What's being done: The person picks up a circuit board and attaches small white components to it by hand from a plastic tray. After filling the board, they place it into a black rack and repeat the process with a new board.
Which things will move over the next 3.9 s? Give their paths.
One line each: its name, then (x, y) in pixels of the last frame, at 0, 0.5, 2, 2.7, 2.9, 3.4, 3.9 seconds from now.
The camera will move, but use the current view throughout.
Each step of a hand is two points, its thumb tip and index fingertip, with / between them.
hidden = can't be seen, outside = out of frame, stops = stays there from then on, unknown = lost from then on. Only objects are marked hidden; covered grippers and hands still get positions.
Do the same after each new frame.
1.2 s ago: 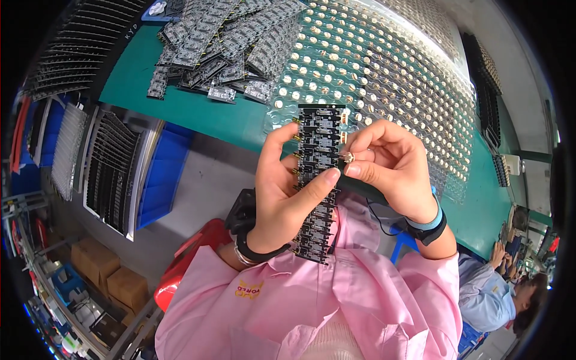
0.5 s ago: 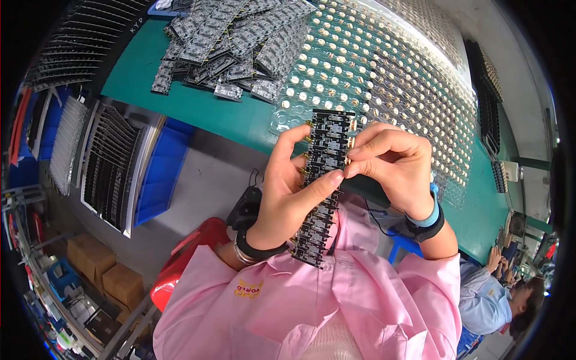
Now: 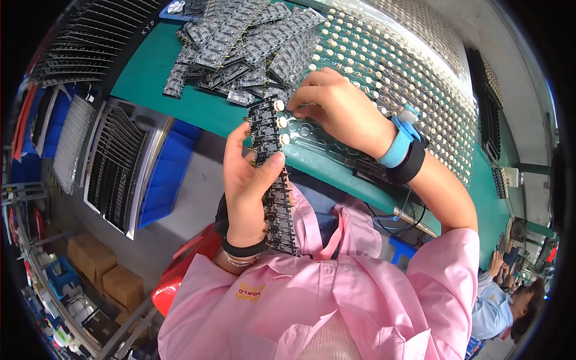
long black circuit board: (273, 175) (281, 175) (365, 198) (365, 197) (364, 196) (354, 193) (361, 186)
small round white component: (285, 139) (295, 139) (390, 175) (390, 174) (387, 174) (371, 169) (372, 160)
small round white component: hidden hidden (389, 193) (383, 190) (379, 188) (369, 184) (370, 175)
left hand: (273, 152)/(255, 121) (285, 150)/(267, 120) (377, 185)/(354, 141) (377, 187)/(356, 142) (377, 185)/(354, 141) (365, 175)/(353, 139) (375, 168)/(360, 134)
right hand: (306, 109)/(302, 106) (321, 105)/(318, 99) (391, 201)/(397, 185) (391, 182)/(388, 189) (388, 182)/(385, 187) (467, 199)/(466, 197) (464, 213)/(464, 210)

